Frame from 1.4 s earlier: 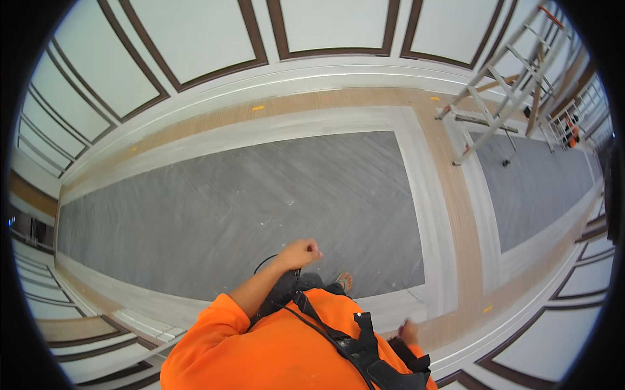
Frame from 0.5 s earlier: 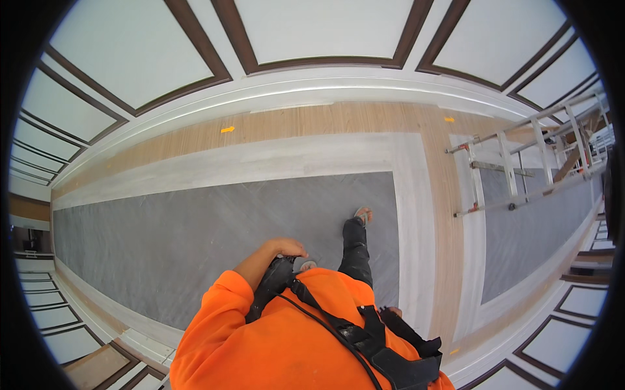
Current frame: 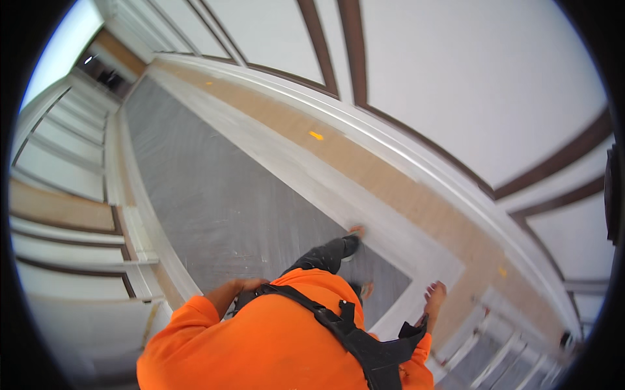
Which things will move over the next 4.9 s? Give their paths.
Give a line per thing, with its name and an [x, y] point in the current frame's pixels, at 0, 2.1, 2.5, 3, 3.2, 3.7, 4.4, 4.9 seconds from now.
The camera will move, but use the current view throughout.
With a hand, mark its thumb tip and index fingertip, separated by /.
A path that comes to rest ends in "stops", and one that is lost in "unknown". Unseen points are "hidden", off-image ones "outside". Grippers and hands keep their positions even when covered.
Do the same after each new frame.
white masking tape strip: hidden hidden [344, 102] [345, 102] [345, 105] [354, 109] [372, 123] [383, 135]
left hand: [270, 285]/[274, 292] [343, 104]/[342, 102] [340, 104]/[337, 101] [342, 101]/[341, 101] [343, 105]/[341, 105] [354, 116]/[353, 116] [370, 138]/[371, 137] [380, 153]/[380, 153]
right hand: [439, 281]/[438, 281] [415, 187]/[414, 190] [414, 187]/[414, 189] [415, 193]/[415, 195] [415, 194]/[415, 195] [414, 191]/[413, 192] [413, 190]/[412, 192] [408, 167]/[406, 169]

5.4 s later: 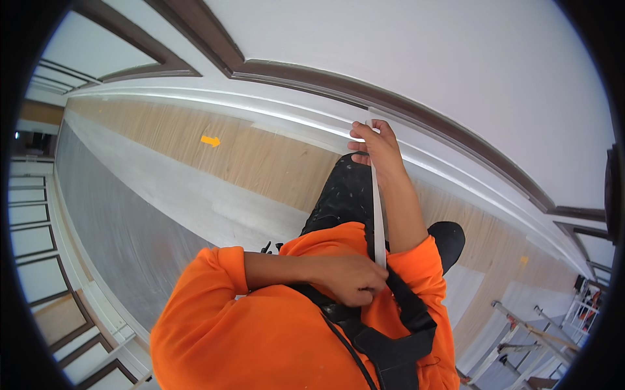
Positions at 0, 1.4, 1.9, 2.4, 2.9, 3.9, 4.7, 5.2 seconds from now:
white masking tape strip: [377, 200] [414, 201] [415, 211] [417, 219] [432, 211] [424, 240] [351, 235] [355, 210]
left hand: [363, 294]/[361, 291] [404, 166]/[404, 160] [435, 175]/[432, 177] [433, 192]/[430, 192] [431, 235]/[427, 231] [415, 233]/[416, 231] [365, 223]/[369, 223] [369, 190]/[364, 198]
right hand: [361, 124]/[365, 125] [401, 221]/[404, 211] [398, 234]/[403, 228] [409, 246]/[409, 240] [455, 210]/[448, 203] [402, 243]/[408, 240] [360, 254]/[369, 241] [547, 226]/[544, 229]

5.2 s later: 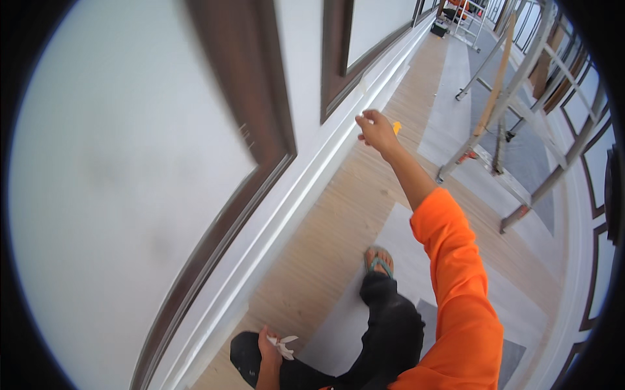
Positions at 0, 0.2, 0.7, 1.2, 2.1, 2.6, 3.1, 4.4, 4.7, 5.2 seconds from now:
white masking tape strip: [282, 346] [295, 324] [322, 298] [320, 300] [332, 293] [322, 304] [332, 297] [361, 227] [337, 276] [270, 295]
white masking tape strip: [369, 74] [361, 84] [388, 81] [404, 85] [424, 92] [431, 94] [421, 143] [356, 213] [296, 259] hidden
left hand: [265, 328]/[273, 334] [269, 316]/[281, 317] [312, 291]/[320, 290] [311, 294]/[315, 293] [328, 283]/[335, 283] [313, 292]/[318, 295] [327, 286]/[328, 297] [353, 234]/[351, 232] [286, 271]/[295, 260] [268, 303]/[276, 295]
right hand: [358, 116]/[363, 117] [357, 93]/[359, 99] [386, 104]/[388, 119] [402, 118]/[402, 132] [423, 140]/[421, 151] [428, 146]/[425, 156] [409, 187]/[410, 196] [351, 218]/[348, 226] [310, 271]/[317, 275] [264, 285]/[268, 295]

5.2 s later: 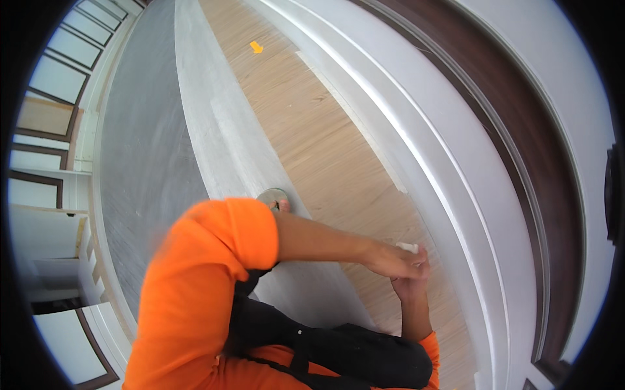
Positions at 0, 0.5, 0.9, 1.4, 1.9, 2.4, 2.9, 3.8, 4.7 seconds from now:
white masking tape strip: [408, 249] hidden hidden hidden hidden [368, 240] [378, 234] [395, 223] [362, 261]
white masking tape strip: [353, 117] [353, 117] [353, 117] [353, 117] [333, 103] [365, 172] [352, 220] [377, 245] hidden
left hand: [422, 267]/[418, 270] [293, 61]/[292, 61] [297, 58]/[296, 57] [295, 60]/[296, 60] [309, 97]/[311, 94] [356, 277]/[362, 276] [353, 318]/[343, 318] [388, 194]/[404, 221] [370, 264]/[360, 262]
right hand: [422, 247]/[409, 245] [419, 307]/[424, 315] [417, 346]/[417, 356] [412, 357]/[414, 364] [407, 324]/[418, 328] [371, 239]/[377, 208] [359, 188]/[352, 168] [389, 219]/[397, 219] [471, 332]/[472, 334]

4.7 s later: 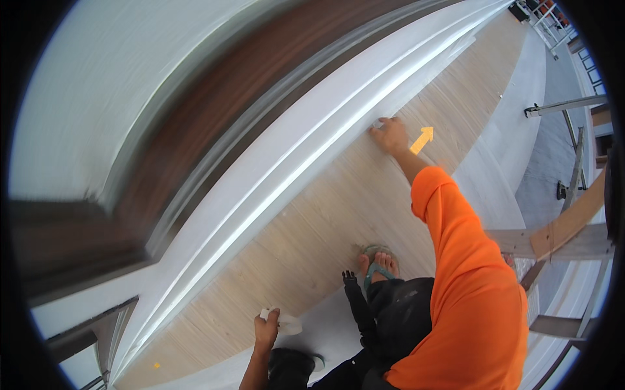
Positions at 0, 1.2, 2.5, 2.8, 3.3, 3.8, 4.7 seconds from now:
white masking tape strip: [273, 317] [311, 271] [303, 271] outside hidden hidden hidden
white masking tape strip: [420, 83] [455, 91] [429, 273] [498, 264] hidden hidden hidden
left hand: [275, 310]/[277, 315] [316, 278]/[306, 249] [299, 252]/[320, 233] [270, 355]/[275, 333] unknown
right hand: [379, 128]/[383, 122] [476, 111]/[474, 112] [308, 254]/[303, 245] [243, 355]/[247, 347] unknown

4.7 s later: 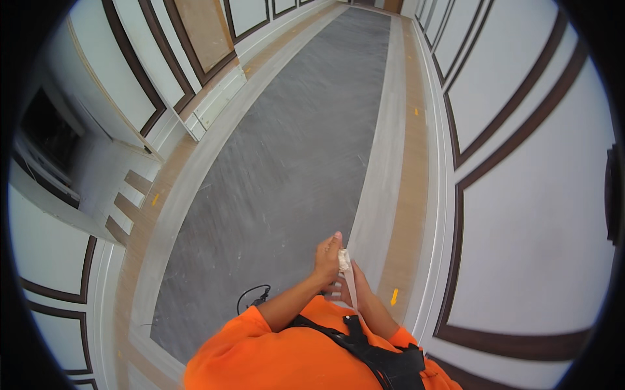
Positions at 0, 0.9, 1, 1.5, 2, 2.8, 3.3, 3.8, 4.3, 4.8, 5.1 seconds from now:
white masking tape strip: [344, 261] [412, 86] [416, 77] [438, 69] [416, 47] [396, 58] [395, 57] [394, 57] [396, 57] [396, 46] [401, 32]
white masking tape strip: hidden hidden hidden hidden hidden [426, 117] [425, 115] [423, 123] [423, 122] [417, 79] hidden
left hand: [339, 232]/[342, 251] [397, 70]/[408, 79] [403, 66]/[414, 74] [419, 58]/[421, 66] [412, 43]/[418, 49] [395, 61]/[396, 60] [394, 60]/[396, 59] [392, 58]/[392, 58] [395, 56]/[393, 58] [395, 45]/[394, 47] [399, 30]/[400, 33]
right hand: [354, 256]/[334, 260] [444, 84]/[439, 88] [431, 75]/[427, 78] [439, 66]/[437, 67] [416, 48]/[416, 45] [425, 116]/[426, 119] [424, 115]/[424, 118] [421, 123]/[421, 126] [419, 121]/[419, 124] [416, 80]/[416, 82] [402, 31]/[402, 31]

